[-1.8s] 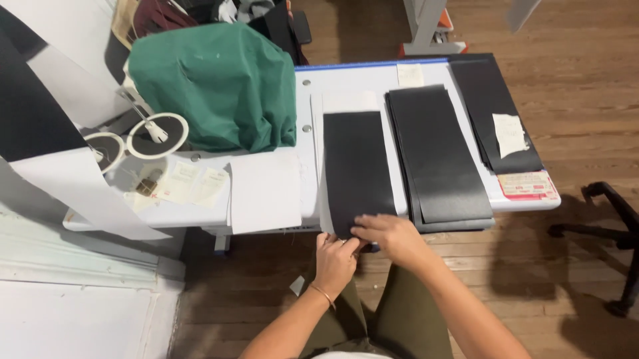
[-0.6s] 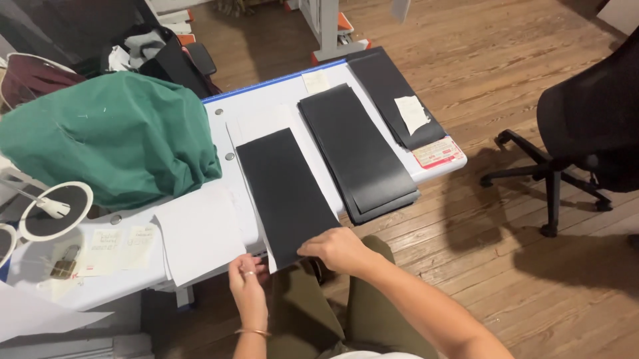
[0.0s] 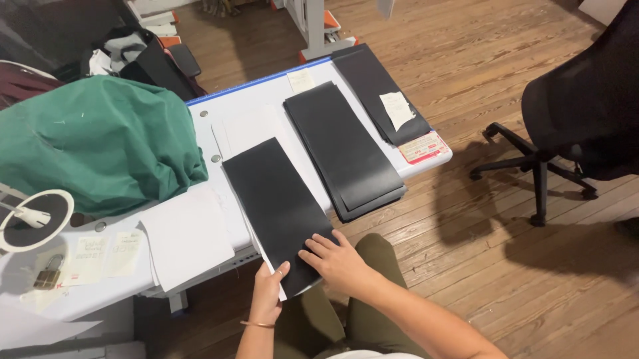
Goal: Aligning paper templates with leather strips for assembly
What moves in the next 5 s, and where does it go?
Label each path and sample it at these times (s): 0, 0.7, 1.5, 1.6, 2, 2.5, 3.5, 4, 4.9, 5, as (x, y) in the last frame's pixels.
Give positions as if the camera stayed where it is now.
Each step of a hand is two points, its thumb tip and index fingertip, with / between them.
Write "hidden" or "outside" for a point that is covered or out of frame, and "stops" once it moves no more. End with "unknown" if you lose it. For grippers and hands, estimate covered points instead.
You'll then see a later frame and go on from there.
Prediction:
black leather strip: (277, 212) (291, 213) (373, 293) (404, 342) outside outside outside outside outside outside
white paper template: (254, 234) (275, 253) (367, 358) outside outside outside outside outside hidden hidden
left hand: (288, 263)/(287, 251) (302, 265)/(298, 247) (335, 272)/(336, 268) (353, 295)/(355, 291) outside outside outside outside outside outside
right hand: (324, 268)/(303, 252) (328, 268)/(305, 247) outside/(406, 357) outside outside unknown

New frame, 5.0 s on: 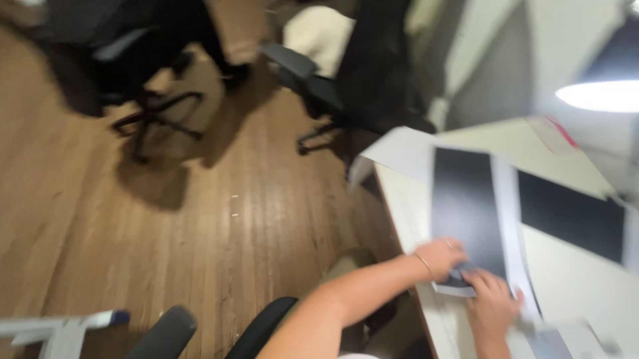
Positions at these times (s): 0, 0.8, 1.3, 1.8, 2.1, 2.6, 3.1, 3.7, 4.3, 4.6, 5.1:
black leather strip: (466, 214) (502, 184) hidden hidden hidden hidden hidden hidden hidden hidden hidden
white paper template: (507, 214) (540, 190) hidden hidden hidden hidden hidden hidden hidden hidden hidden
left hand: (451, 268)/(464, 260) (417, 239)/(423, 225) (365, 259)/(375, 248) (216, 224)/(215, 206) (33, 273)/(16, 258) outside outside outside outside outside outside
right hand: (474, 296)/(464, 272) (543, 252)/(515, 226) unknown

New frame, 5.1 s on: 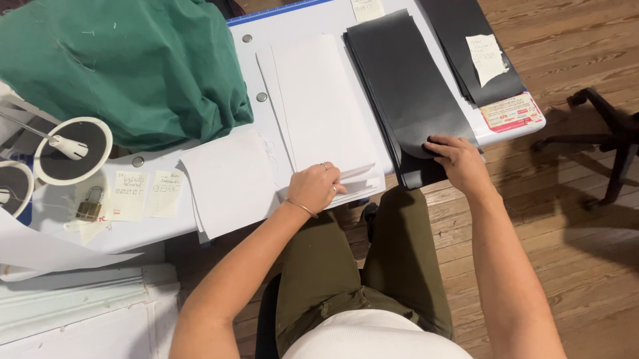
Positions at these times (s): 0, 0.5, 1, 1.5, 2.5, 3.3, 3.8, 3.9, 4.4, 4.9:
black leather strip: (409, 88) (405, 82) (324, 111) (319, 116) (378, 188) outside outside outside hidden outside
white paper template: (321, 108) (320, 112) (295, 139) (287, 134) (373, 252) outside outside outside outside hidden
left hand: (345, 188)/(334, 186) (337, 184)/(342, 172) (314, 201)/(315, 191) (310, 198)/(315, 192) (365, 198)/(356, 193) outside outside outside outside outside
right hand: (435, 157)/(425, 144) (416, 136)/(404, 124) (346, 171)/(322, 172) (338, 175)/(318, 177) (412, 252)/(395, 245) outside outside outside outside outside

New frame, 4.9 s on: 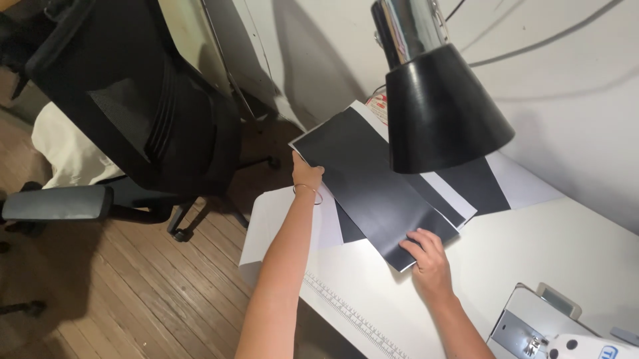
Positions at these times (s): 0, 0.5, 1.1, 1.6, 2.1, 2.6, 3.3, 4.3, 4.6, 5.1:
black leather strip: (371, 186) (376, 195) stops
left hand: (320, 168)/(301, 149) (275, 197)/(255, 176) outside outside outside outside outside outside outside outside
right hand: (425, 257)/(402, 241) (434, 269)/(412, 248) outside outside outside outside outside outside outside unknown

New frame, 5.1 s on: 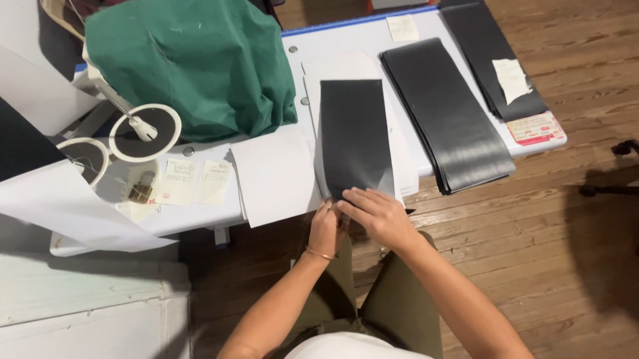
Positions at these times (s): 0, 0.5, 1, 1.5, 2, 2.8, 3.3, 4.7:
black leather strip: (354, 142) (344, 148) (343, 136) (353, 143) (350, 146) outside outside outside
white paper template: (396, 150) (388, 153) (383, 134) (396, 142) (393, 153) outside outside hidden
left hand: (348, 217)/(347, 205) (347, 223)/(345, 215) (350, 221)/(353, 216) (349, 220)/(352, 216) (344, 213)/(343, 205) (481, 299)/(470, 280) outside unknown
right hand: (351, 206)/(338, 202) (342, 220)/(331, 215) (344, 214)/(337, 189) (361, 205)/(347, 196) (360, 228)/(353, 192) outside outside outside

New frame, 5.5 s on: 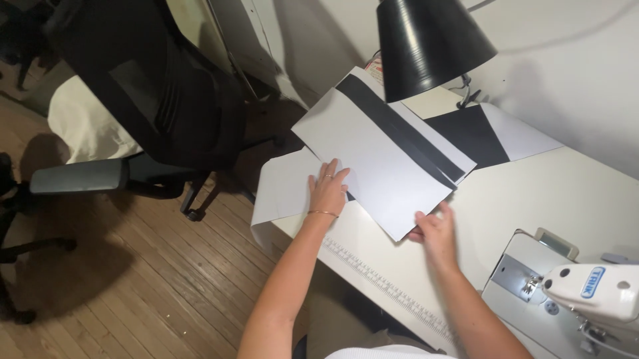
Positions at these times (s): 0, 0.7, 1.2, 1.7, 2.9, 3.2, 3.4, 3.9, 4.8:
white paper template: (369, 165) (350, 253) hidden hidden hidden hidden hidden hidden hidden
left hand: (344, 188)/(348, 171) outside/(225, 355) outside outside outside outside outside outside outside
right hand: (420, 213)/(443, 203) (290, 323)/(289, 315) outside outside outside outside outside outside outside

